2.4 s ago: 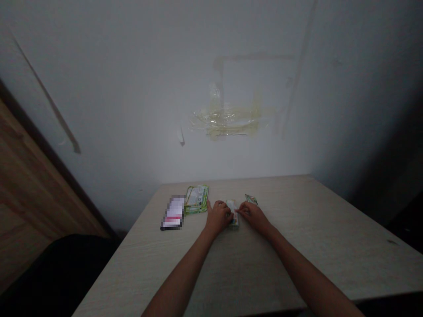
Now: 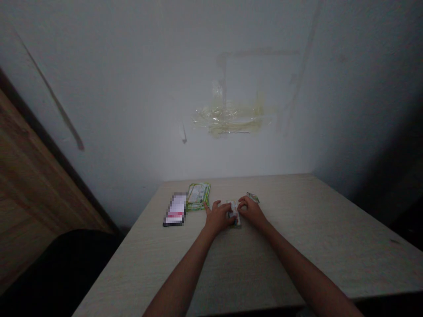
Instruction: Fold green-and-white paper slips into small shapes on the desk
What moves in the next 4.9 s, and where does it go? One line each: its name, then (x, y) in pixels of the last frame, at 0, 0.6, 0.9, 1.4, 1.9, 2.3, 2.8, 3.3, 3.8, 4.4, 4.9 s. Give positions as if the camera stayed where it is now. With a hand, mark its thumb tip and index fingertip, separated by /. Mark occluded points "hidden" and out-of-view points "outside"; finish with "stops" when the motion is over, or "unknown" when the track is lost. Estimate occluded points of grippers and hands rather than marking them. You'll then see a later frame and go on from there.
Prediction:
right hand: (240, 208)/(238, 203) (241, 213)/(238, 206) (242, 216)/(238, 207) (243, 221)/(238, 209) (243, 227)/(238, 206) (243, 227)/(239, 206) (244, 215)/(240, 210) (240, 215)/(243, 212) (238, 207)/(240, 206) (238, 206)/(234, 201) (239, 209)/(236, 204)

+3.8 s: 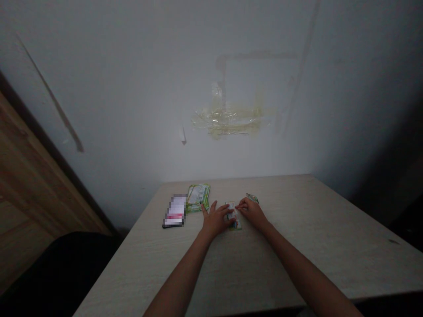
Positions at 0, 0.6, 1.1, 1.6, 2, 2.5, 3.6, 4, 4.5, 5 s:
right hand: (238, 208)/(240, 207) (238, 207)/(234, 202) (239, 210)/(235, 205) (239, 212)/(236, 203) (240, 215)/(236, 204) (240, 219)/(236, 205) (243, 227)/(238, 208) (242, 219)/(241, 212) (243, 213)/(237, 208) (240, 211)/(234, 201)

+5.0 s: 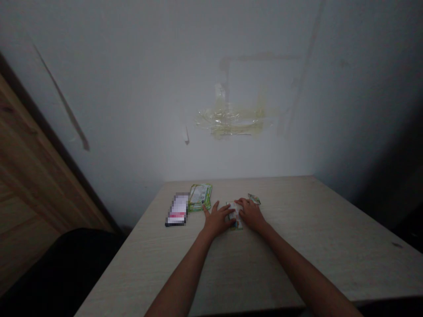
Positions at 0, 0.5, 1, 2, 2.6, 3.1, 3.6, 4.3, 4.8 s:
left hand: (235, 221)/(235, 211) (229, 214)/(229, 207) (232, 218)/(230, 213) (227, 214)/(223, 201) (229, 216)/(231, 207) (230, 221)/(229, 215) (231, 215)/(227, 216) (228, 215)/(232, 209) (232, 216)/(232, 212)
right hand: (241, 211)/(235, 201) (239, 215)/(237, 210) (240, 218)/(237, 213) (248, 214)/(238, 211) (241, 219)/(235, 215) (243, 229)/(238, 214) (243, 212)/(242, 205) (242, 216)/(239, 215) (240, 218)/(238, 217)

